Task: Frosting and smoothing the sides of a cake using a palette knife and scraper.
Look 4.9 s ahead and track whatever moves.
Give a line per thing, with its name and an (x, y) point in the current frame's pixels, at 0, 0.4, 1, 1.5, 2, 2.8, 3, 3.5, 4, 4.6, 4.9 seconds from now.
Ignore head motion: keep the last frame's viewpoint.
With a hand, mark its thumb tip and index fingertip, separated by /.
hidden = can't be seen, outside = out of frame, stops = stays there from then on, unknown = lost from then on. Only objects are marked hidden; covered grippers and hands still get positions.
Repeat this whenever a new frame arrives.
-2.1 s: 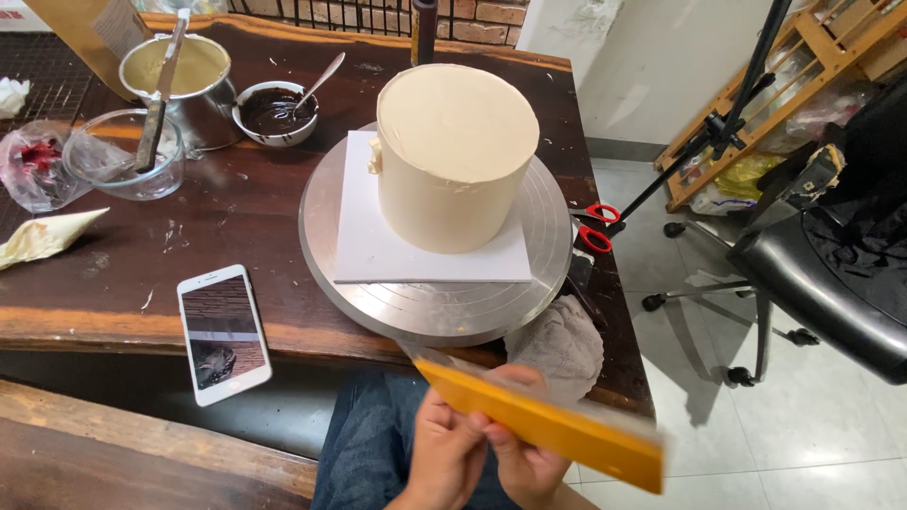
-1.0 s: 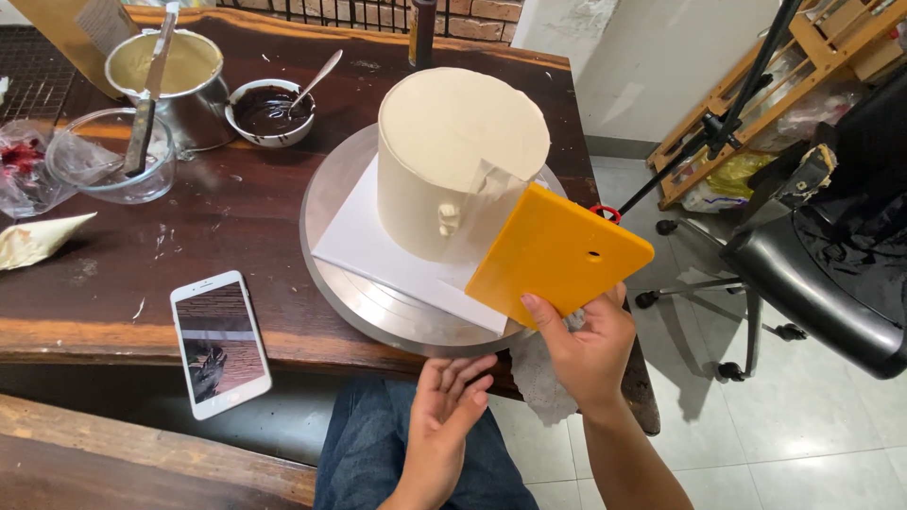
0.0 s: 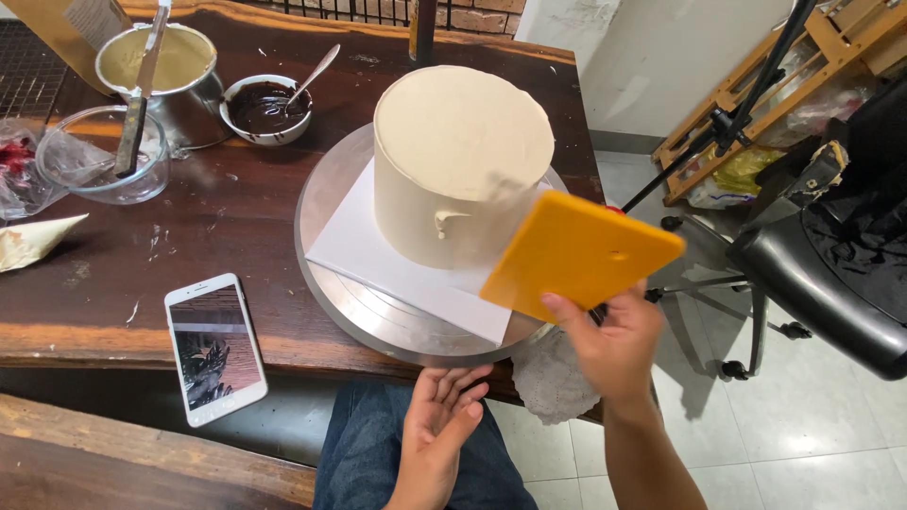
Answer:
yellow cake scraper with clear blade: (570, 255) (547, 235) (575, 231) (583, 232) (587, 234) (594, 235) (594, 234) stops
left hand: (477, 407)/(468, 363) (490, 412)/(482, 369) (375, 385)/(362, 321) (324, 365)/(308, 299) (314, 353)/(304, 293) (314, 344)/(309, 289) (299, 340)/(291, 283) (287, 341)/(274, 278) (269, 346)/(257, 283) (309, 356)/(295, 285) (255, 343)/(257, 285)
right hand: (553, 302)/(568, 293) (530, 284)/(547, 281) (560, 278)/(575, 273) (565, 276)/(582, 267) (569, 278)/(587, 266) (577, 279)/(594, 261) (578, 279)/(595, 259) (580, 276)/(597, 259) (579, 272)/(597, 252) stops

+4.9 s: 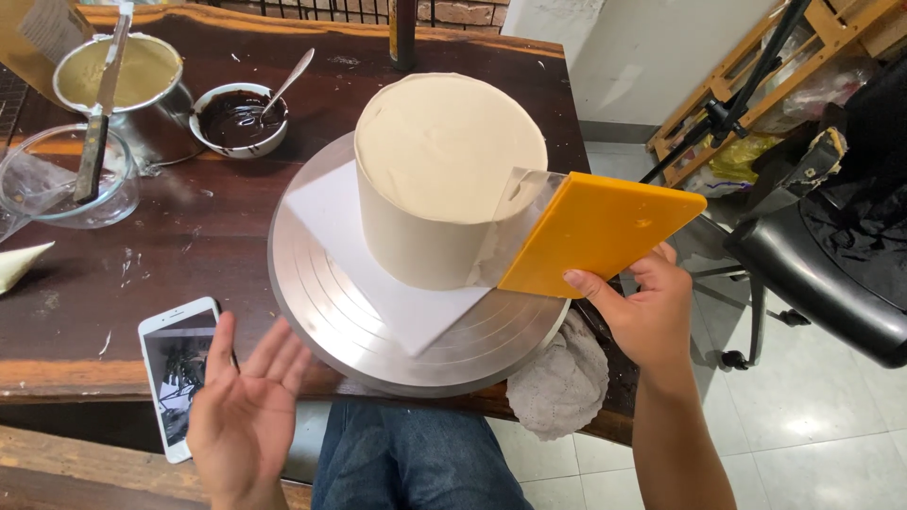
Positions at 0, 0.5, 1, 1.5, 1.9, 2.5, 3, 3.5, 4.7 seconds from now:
left hand: (230, 372)/(232, 308) (218, 370)/(225, 304) (229, 367)/(238, 302) (228, 363)/(222, 295) (236, 365)/(246, 300) (248, 370)/(239, 297) (247, 367)/(245, 299) (232, 368)/(232, 300) unknown
right hand: (573, 281)/(591, 259) (574, 282)/(592, 262) (577, 283)/(594, 261) (576, 278)/(595, 258) (578, 276)/(595, 255) (578, 275)/(595, 250) (578, 277)/(598, 254) (578, 279)/(597, 257) (504, 478)/(507, 455)

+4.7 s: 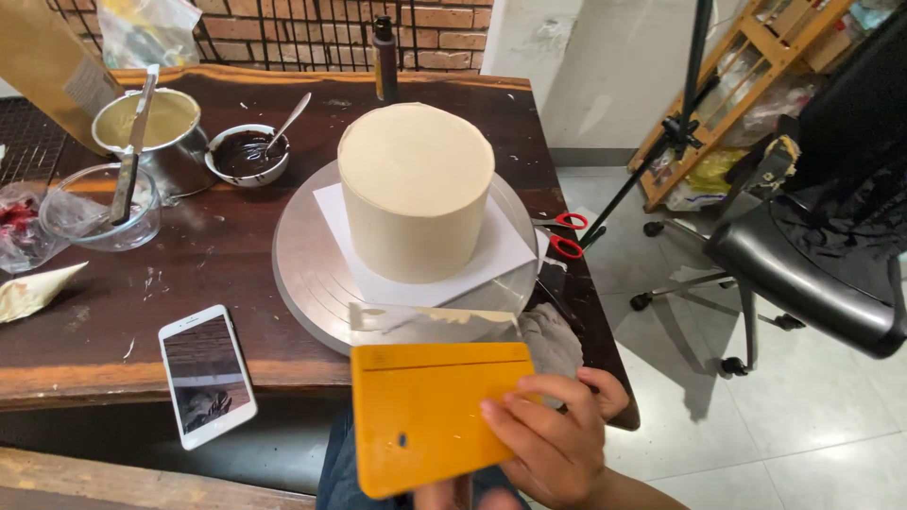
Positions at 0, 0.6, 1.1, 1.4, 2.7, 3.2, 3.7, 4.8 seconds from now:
yellow cake scraper with clear blade: hidden (349, 382) (362, 386) (369, 386) hidden hidden (376, 389) (304, 372)
black-handled offset palette knife: (556, 300) (556, 299) (580, 250) (621, 240) (494, 126) (473, 135) (477, 127) (441, 149)
right hand: (484, 432)/(484, 407) (558, 322)/(562, 286) (603, 314)/(590, 289) (649, 288)/(634, 269) (557, 147)/(550, 140) (541, 158)/(528, 146) (557, 159)/(540, 136) (527, 170)/(507, 155)

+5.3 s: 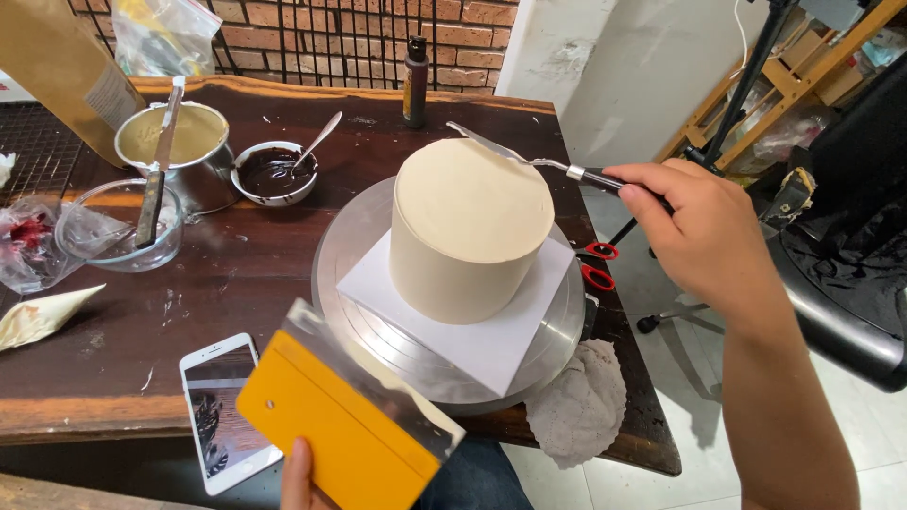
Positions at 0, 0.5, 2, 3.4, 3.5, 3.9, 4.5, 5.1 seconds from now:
yellow cake scraper with clear blade: (347, 415) (325, 415) (323, 414) (338, 417) (326, 414) (293, 393) (320, 413) (319, 412)
black-handled offset palette knife: (553, 164) (536, 167) (557, 180) (541, 158) (538, 156) (523, 165) (538, 182) (532, 181)
left hand: (290, 435)/(301, 400) (281, 441)/(289, 392) (271, 453)/(285, 417) (270, 453)/(282, 416) (273, 453)/(285, 416) (248, 437)/(258, 392) (269, 452)/(284, 417) (267, 451)/(282, 414)
right hand: (631, 193)/(611, 173) (611, 192)/(592, 175) (636, 210)/(619, 184) (610, 184)/(593, 166) (608, 183)/(592, 166) (597, 192)/(580, 175) (622, 211)/(603, 187) (609, 207)/(593, 184)

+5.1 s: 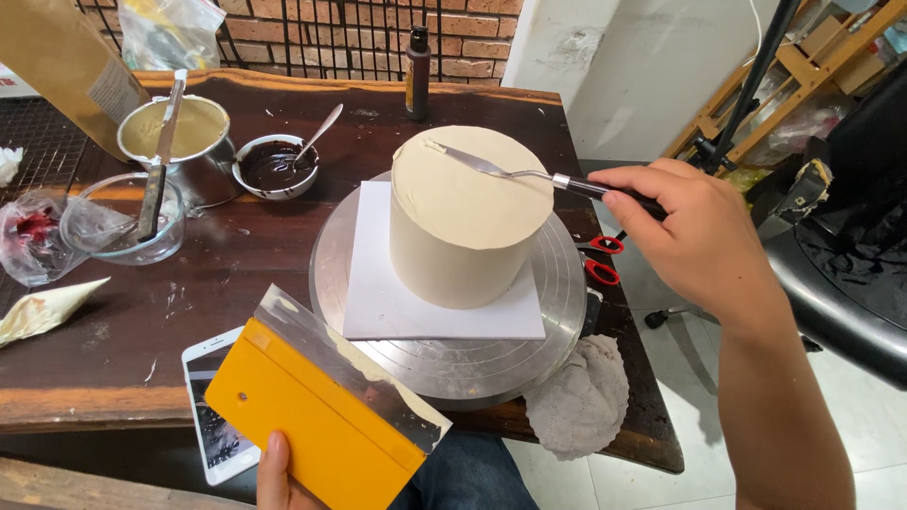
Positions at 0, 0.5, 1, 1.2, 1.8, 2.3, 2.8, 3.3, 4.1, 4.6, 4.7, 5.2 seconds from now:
yellow cake scraper with clear blade: (325, 405) (326, 401) (325, 400) (322, 399) (305, 392) (276, 371) (331, 406) (303, 393) (319, 402) (287, 383) (284, 383) (309, 398)
black-handled offset palette knife: (537, 174) (537, 177) (552, 156) (544, 157) (512, 171) (531, 194) (526, 163) (509, 189) (539, 163) (509, 206) (519, 203) (559, 162)
left hand: (273, 443)/(288, 407) (274, 440)/(291, 405) (275, 438)/(291, 402) (268, 436)/(288, 404) (256, 431)/(276, 383) (232, 412)/(250, 369) (279, 439)/(296, 405) (250, 427)/(266, 397) (264, 436)/(283, 407) (236, 417)/(255, 377) (235, 417)/(255, 381) (254, 428)/(274, 400)
right hand: (615, 201)/(599, 177) (617, 202)/(599, 178) (622, 186)/(608, 165) (612, 184)/(597, 165) (588, 193)/(572, 176) (619, 217)/(592, 194) (601, 188)/(585, 171) (591, 208)/(571, 190) (612, 187)/(596, 171) (597, 222)/(572, 204) (611, 220)/(584, 201) (631, 189)/(616, 170)

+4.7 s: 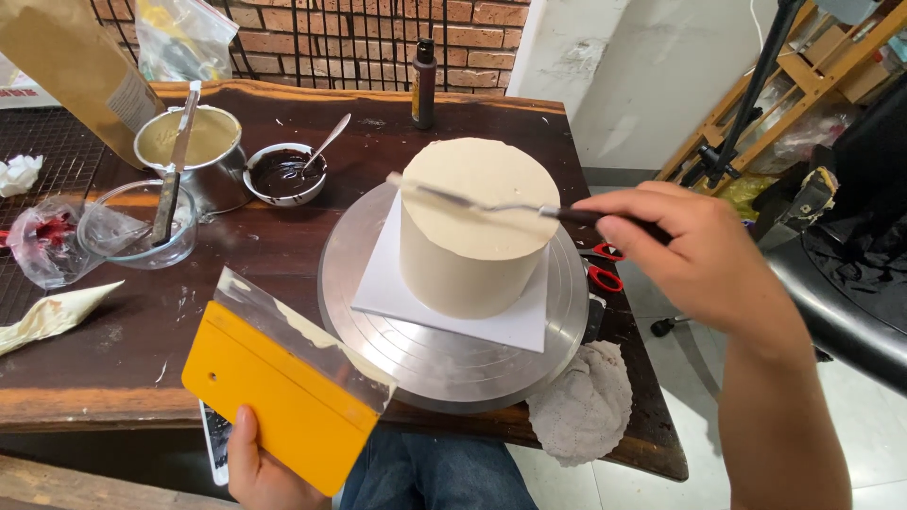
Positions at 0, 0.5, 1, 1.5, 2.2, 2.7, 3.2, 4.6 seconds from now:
yellow cake scraper with clear blade: (288, 385) (312, 400) (308, 394) (289, 386) (304, 398) (272, 387) (311, 398) (363, 442)
black-handled offset palette knife: (520, 207) (559, 167) (532, 183) (544, 202) (527, 181) (531, 228) (545, 186) (539, 352)
left hand: (239, 419)/(259, 383) (258, 431)/(278, 403) (252, 427)/(271, 394) (243, 419)/(263, 385) (250, 428)/(275, 399) (227, 416)/(251, 378) (255, 429)/(278, 403) (303, 430)/(335, 422)
right hand: (610, 224)/(584, 205) (631, 193)/(616, 175) (608, 208)/(590, 190) (629, 226)/(604, 203) (606, 204)/(587, 187) (619, 242)/(589, 224) (625, 206)/(607, 189) (625, 359)/(600, 343)

